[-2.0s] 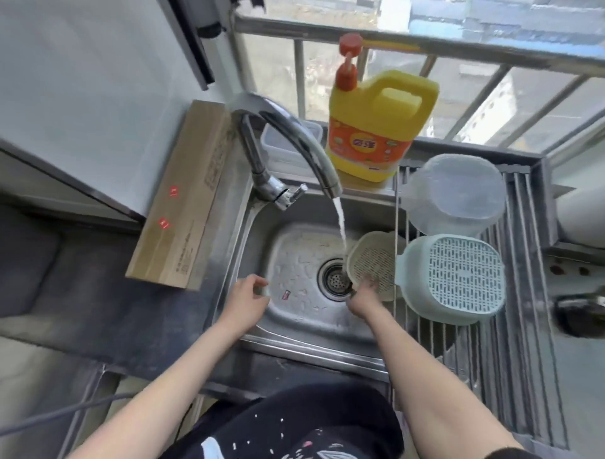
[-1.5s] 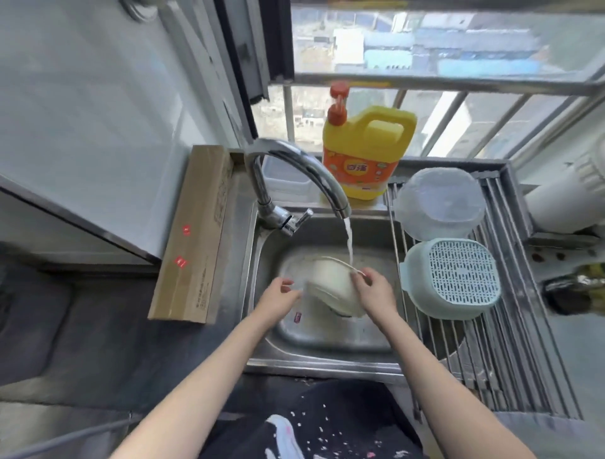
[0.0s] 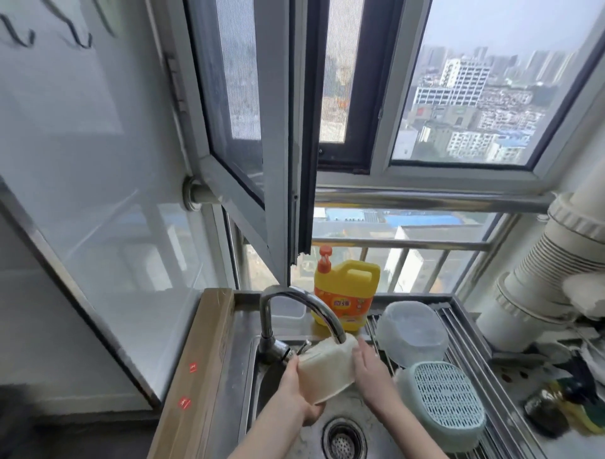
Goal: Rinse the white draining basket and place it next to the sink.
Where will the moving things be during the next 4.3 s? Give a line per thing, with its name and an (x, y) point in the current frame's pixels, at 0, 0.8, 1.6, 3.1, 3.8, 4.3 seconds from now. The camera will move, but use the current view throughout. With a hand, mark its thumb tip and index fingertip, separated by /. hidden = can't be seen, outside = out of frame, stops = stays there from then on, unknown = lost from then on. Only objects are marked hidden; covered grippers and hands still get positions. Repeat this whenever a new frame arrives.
white draining basket: (327, 368) (331, 373) (328, 384) (329, 389) (328, 391) (348, 397)
left hand: (305, 345)/(321, 370) (319, 356)/(331, 368) (352, 401)/(355, 381) (314, 351)/(319, 382) (322, 375)/(328, 373) (335, 409)/(344, 401)
right hand: (355, 337)/(350, 332) (346, 342)/(352, 350) (355, 344)/(336, 359) (337, 350)/(334, 366) (321, 347)/(316, 344) (361, 350)/(352, 360)

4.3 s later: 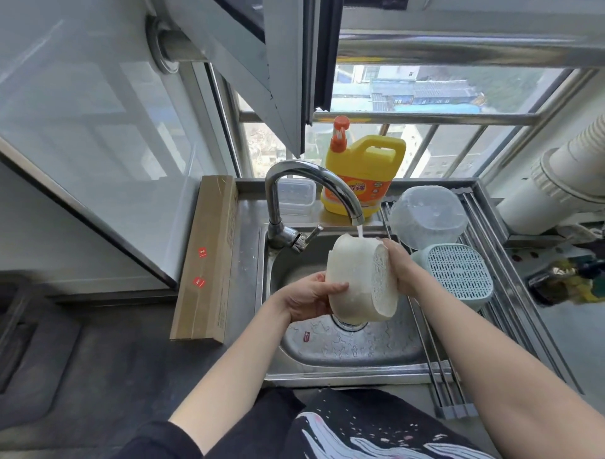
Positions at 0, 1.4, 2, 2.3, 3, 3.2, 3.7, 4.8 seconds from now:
white draining basket: (362, 279) (345, 272) (343, 277) (348, 290) (337, 276) (337, 277) (342, 276) (342, 269)
left hand: (351, 290)/(358, 283) (323, 250)/(329, 265) (303, 262)/(325, 276) (327, 259)/(330, 271) (291, 265)/(331, 276) (293, 271)/(321, 278) (332, 262)/(341, 257) (301, 253)/(337, 260)
right hand: (375, 238)/(365, 247) (360, 235)/(352, 237) (354, 241)/(346, 249) (337, 238)/(348, 259) (367, 236)/(351, 262) (365, 243)/(351, 259) (356, 247)/(344, 249) (379, 247)/(355, 254)

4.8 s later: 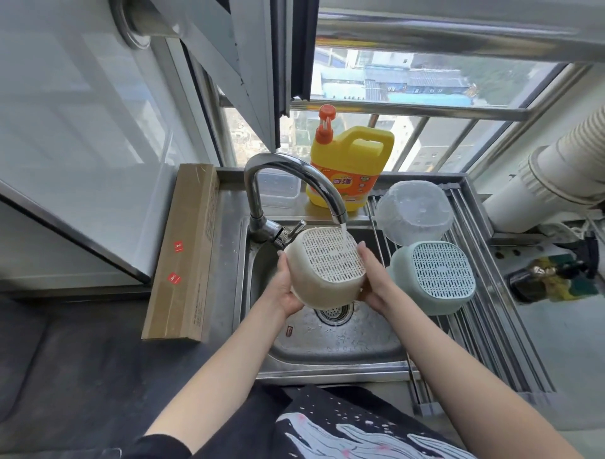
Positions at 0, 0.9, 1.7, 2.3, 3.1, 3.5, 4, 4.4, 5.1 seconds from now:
white draining basket: (325, 266) (327, 271) (330, 249) (331, 256) (341, 287) (330, 289) (340, 268) (339, 270) (342, 266)
left hand: (283, 248)/(320, 257) (298, 273)/(276, 247) (308, 273)/(304, 253) (328, 282)/(327, 286) (319, 276)/(316, 279) (299, 281)/(304, 265) (321, 290)/(317, 278) (303, 266)/(306, 238) (306, 238)/(311, 232)
right hand: (363, 244)/(340, 250) (353, 249)/(340, 239) (346, 292)/(342, 251) (346, 250)/(357, 220) (369, 253)/(367, 236) (338, 253)/(338, 242) (373, 256)/(365, 260) (381, 278)/(362, 268) (370, 250)/(363, 262)

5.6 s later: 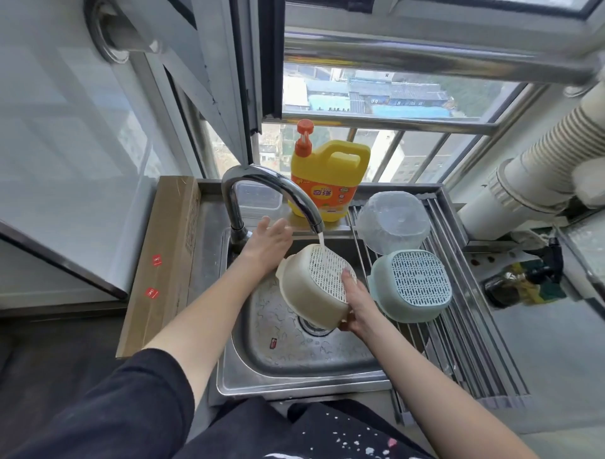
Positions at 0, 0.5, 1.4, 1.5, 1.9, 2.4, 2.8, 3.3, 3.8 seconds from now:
white draining basket: (317, 286) (324, 291) (351, 299) (352, 295) (364, 304) (376, 293) (372, 282) (356, 302) (343, 315)
left hand: (280, 238)/(287, 231) (276, 237)/(287, 225) (343, 352)/(329, 255) (349, 356)/(323, 250) (360, 368)/(331, 261) (364, 335)/(324, 258) (351, 320)/(336, 260) (338, 356)/(318, 272) (318, 368)/(315, 281)
right hand: (342, 268)/(335, 277) (352, 273)/(346, 281) (381, 263)/(378, 253) (387, 272)/(386, 253) (391, 289)/(387, 266) (418, 304)/(403, 256) (421, 286)/(405, 241) (406, 248)/(377, 250) (360, 258)/(365, 270)

